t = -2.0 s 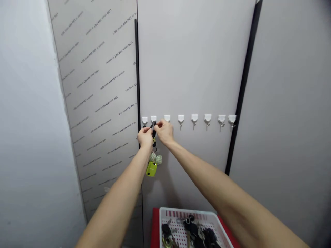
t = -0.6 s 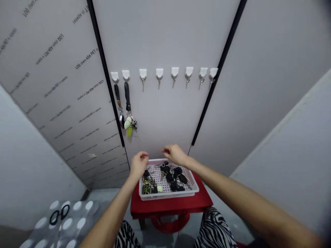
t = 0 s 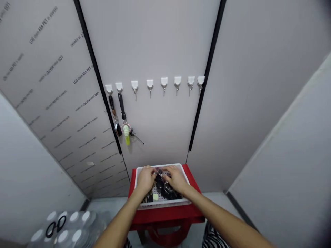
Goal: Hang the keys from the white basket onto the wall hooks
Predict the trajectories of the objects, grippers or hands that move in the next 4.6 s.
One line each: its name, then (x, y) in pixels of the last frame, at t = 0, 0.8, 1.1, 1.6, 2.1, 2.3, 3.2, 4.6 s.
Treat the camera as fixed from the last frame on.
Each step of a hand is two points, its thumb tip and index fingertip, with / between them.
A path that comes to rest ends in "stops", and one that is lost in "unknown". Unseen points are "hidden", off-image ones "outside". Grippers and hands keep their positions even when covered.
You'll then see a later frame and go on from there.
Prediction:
black keys on silver clip: (160, 179) (150, 155) (142, 124) (138, 111) (137, 114) stops
black keys on silver clip: hidden hidden hidden hidden hidden hidden (163, 187) (151, 110)
left hand: (154, 175)/(158, 174) (146, 151)/(147, 149) (138, 128)/(139, 123) (132, 113)/(135, 107) (141, 151)/(142, 144) (158, 187)/(160, 180) (156, 192)/(159, 187) (152, 111)/(154, 112)
right hand: (163, 177)/(161, 173) (148, 144)/(148, 145) (137, 110)/(137, 111) (134, 96)/(133, 97) (148, 137)/(147, 135) (168, 180)/(165, 177) (170, 181)/(167, 176) (149, 94)/(148, 100)

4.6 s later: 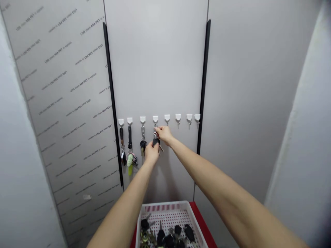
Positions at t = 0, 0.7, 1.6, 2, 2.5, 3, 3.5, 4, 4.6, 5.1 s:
black keys on small ring: hidden hidden (162, 220) (164, 209) (170, 159) (167, 128) (168, 133) stops
bunch of black keys on ring: hidden hidden hidden hidden (185, 238) (185, 238) (185, 238) (182, 235) (179, 223) (174, 206)
left hand: (158, 143)/(159, 144) (156, 204)/(158, 195) (162, 210)/(161, 215) (166, 201)/(164, 204) (169, 163)/(170, 159) (167, 138)/(167, 130) (166, 181)/(166, 172) (172, 236)/(174, 230) (174, 223)/(175, 221) (171, 199)/(174, 200)
right hand: (155, 128)/(154, 133) (169, 200)/(165, 196) (180, 213)/(175, 212) (175, 209)/(171, 206) (174, 154)/(173, 157) (170, 125)/(169, 127) (176, 164)/(173, 163) (181, 227)/(174, 223) (176, 214)/(176, 215) (176, 208)/(174, 205)

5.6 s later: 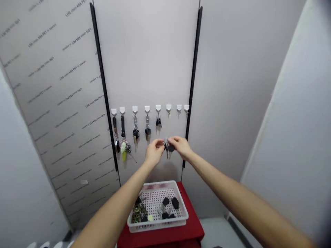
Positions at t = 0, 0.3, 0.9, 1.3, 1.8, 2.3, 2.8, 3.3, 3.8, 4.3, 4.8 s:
bunch of black keys on ring: (168, 147) (173, 120) (170, 122) stops
black and silver keys on ring: (168, 216) (168, 216) (168, 216) (168, 216) (162, 211) (161, 204) (168, 165) (178, 117) (180, 120) stops
black oval fob with key: (175, 203) (175, 203) (175, 203) (175, 203) (175, 203) (175, 203) (175, 203) (175, 203) (175, 203) (174, 202) (169, 197)
left hand: (163, 147)/(165, 142) (170, 126)/(173, 119) (164, 136)/(166, 130) (157, 198)/(162, 195) (154, 210)/(162, 207) (159, 212)/(163, 206) (167, 167)/(166, 166) (179, 123)/(178, 117) (175, 139)/(175, 133) (158, 203)/(160, 197) (160, 199)/(162, 191)
right hand: (168, 140)/(168, 142) (173, 114)/(173, 116) (172, 121)/(171, 121) (170, 196)/(166, 195) (167, 213)/(160, 209) (167, 209)/(165, 210) (171, 160)/(170, 162) (182, 112)/(180, 113) (186, 123)/(183, 121) (171, 197)/(172, 197) (170, 190)/(169, 192)

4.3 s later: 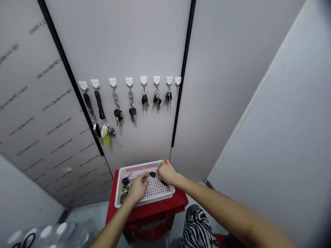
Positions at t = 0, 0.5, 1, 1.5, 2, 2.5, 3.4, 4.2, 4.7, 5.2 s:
keychain with neon green tag and black strap: (105, 128) (105, 128) (105, 128) (105, 128) (105, 128) (105, 128) (78, 111) (80, 113) (81, 115) hidden
car fob with dark leather strap: (94, 120) (94, 120) (94, 120) (94, 120) (94, 120) (94, 120) (70, 74) (70, 97) (70, 111) hidden
black keys on silver clip: (118, 113) (118, 113) (118, 113) (118, 113) (118, 113) (118, 113) (121, 100) (130, 126) (144, 152) (152, 160)
black oval fob with key: (162, 180) (157, 176) (175, 122) (180, 98) (177, 101) stops
left hand: (146, 183)/(149, 177) (148, 179)/(150, 171) (169, 138)/(171, 129) (170, 120)/(172, 110) (149, 128)/(147, 119) (116, 110)/(98, 88) (77, 81)/(84, 90) unknown
right hand: (159, 176)/(160, 175) (158, 170)/(157, 172) (177, 114)/(176, 117) (182, 87)/(181, 91) (156, 119)/(155, 109) (121, 113)/(128, 88) (112, 90)/(114, 95) (121, 118)/(124, 123) (140, 145)/(140, 150) (147, 152)/(146, 156)

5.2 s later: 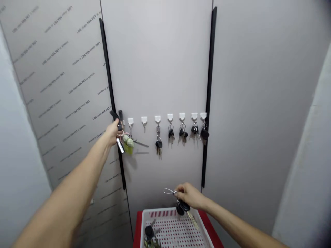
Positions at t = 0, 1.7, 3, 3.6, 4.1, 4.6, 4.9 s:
black keys on silver clip: (159, 143) hidden (162, 127) hidden hidden hidden hidden
bunch of black keys on ring: (183, 134) (185, 110) (186, 131) hidden hidden hidden hidden
black and silver keys on ring: (195, 131) (195, 131) (195, 131) (195, 131) (197, 123) hidden hidden
black oval fob with key: (205, 134) (205, 134) (205, 134) (205, 134) (206, 124) (178, 153) hidden
right hand: (177, 194)/(176, 199) (188, 112)/(189, 118) (190, 135)/(191, 140) (198, 148)/(197, 145) (208, 127)/(206, 126) (187, 157)/(187, 159) (193, 231)/(193, 234)

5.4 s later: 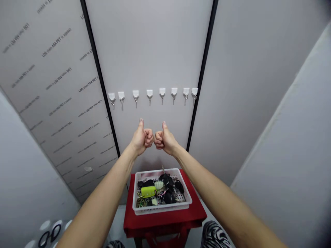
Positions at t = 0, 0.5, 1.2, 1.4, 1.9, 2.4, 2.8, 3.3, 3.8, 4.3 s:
keychain with neon green tag and black strap: (154, 188) (154, 188) (154, 175) (153, 170) (145, 161) (158, 181) (145, 168) (128, 153) (115, 130) (118, 134)
left hand: (142, 119)/(149, 137) (145, 131)/(151, 149) (150, 181)/(150, 175) (150, 176)/(150, 170) (140, 168)/(141, 165) (155, 163)/(158, 158) (147, 153)/(147, 150) (122, 132)/(122, 130) (108, 111)/(109, 112) (114, 132)/(113, 128)
right hand: (164, 122)/(161, 139) (162, 131)/(161, 148) (159, 173)/(158, 170) (161, 171)/(157, 168) (167, 164)/(164, 164) (155, 163)/(151, 160) (148, 140)/(149, 135) (119, 119)/(121, 121) (111, 102)/(112, 105) (126, 126)/(127, 127)

